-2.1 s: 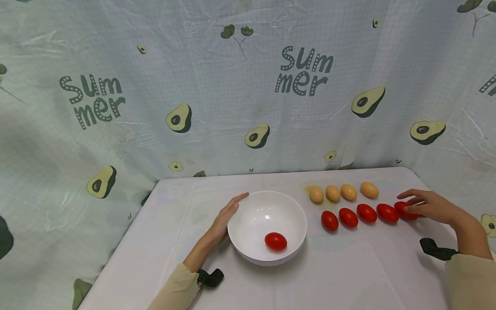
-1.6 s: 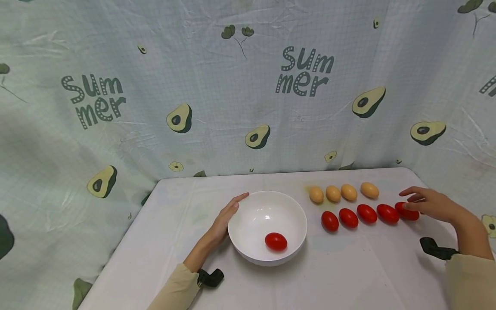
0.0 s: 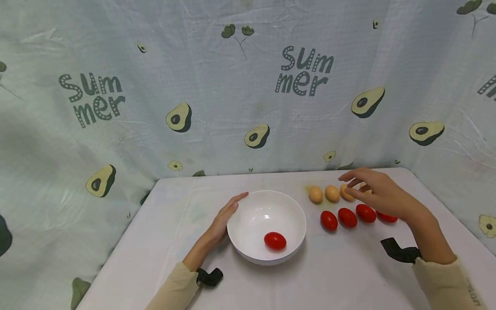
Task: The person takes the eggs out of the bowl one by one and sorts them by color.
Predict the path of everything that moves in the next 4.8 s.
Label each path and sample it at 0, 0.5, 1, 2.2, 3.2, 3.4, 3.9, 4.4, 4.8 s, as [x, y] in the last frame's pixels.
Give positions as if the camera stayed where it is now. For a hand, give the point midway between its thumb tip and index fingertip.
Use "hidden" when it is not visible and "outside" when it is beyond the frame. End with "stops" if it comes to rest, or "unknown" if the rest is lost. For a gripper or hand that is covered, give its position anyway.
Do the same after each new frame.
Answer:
red egg: [274, 241] [274, 241] [274, 241] [274, 241] [272, 219] [274, 218] [286, 210] [299, 199] [317, 192]
right hand: [340, 188] [312, 199] [276, 218] [265, 246] [263, 224] [266, 222] [278, 211] [293, 199] [313, 190]

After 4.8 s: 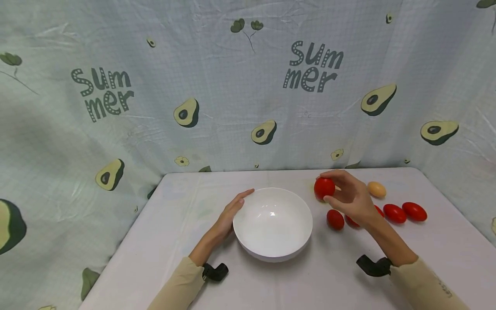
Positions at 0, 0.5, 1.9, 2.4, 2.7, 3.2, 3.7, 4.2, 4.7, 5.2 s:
red egg: [325, 189] [367, 170] [449, 192] [442, 201] [438, 206] [434, 207] stops
right hand: [321, 187] [364, 167] [446, 180] unknown

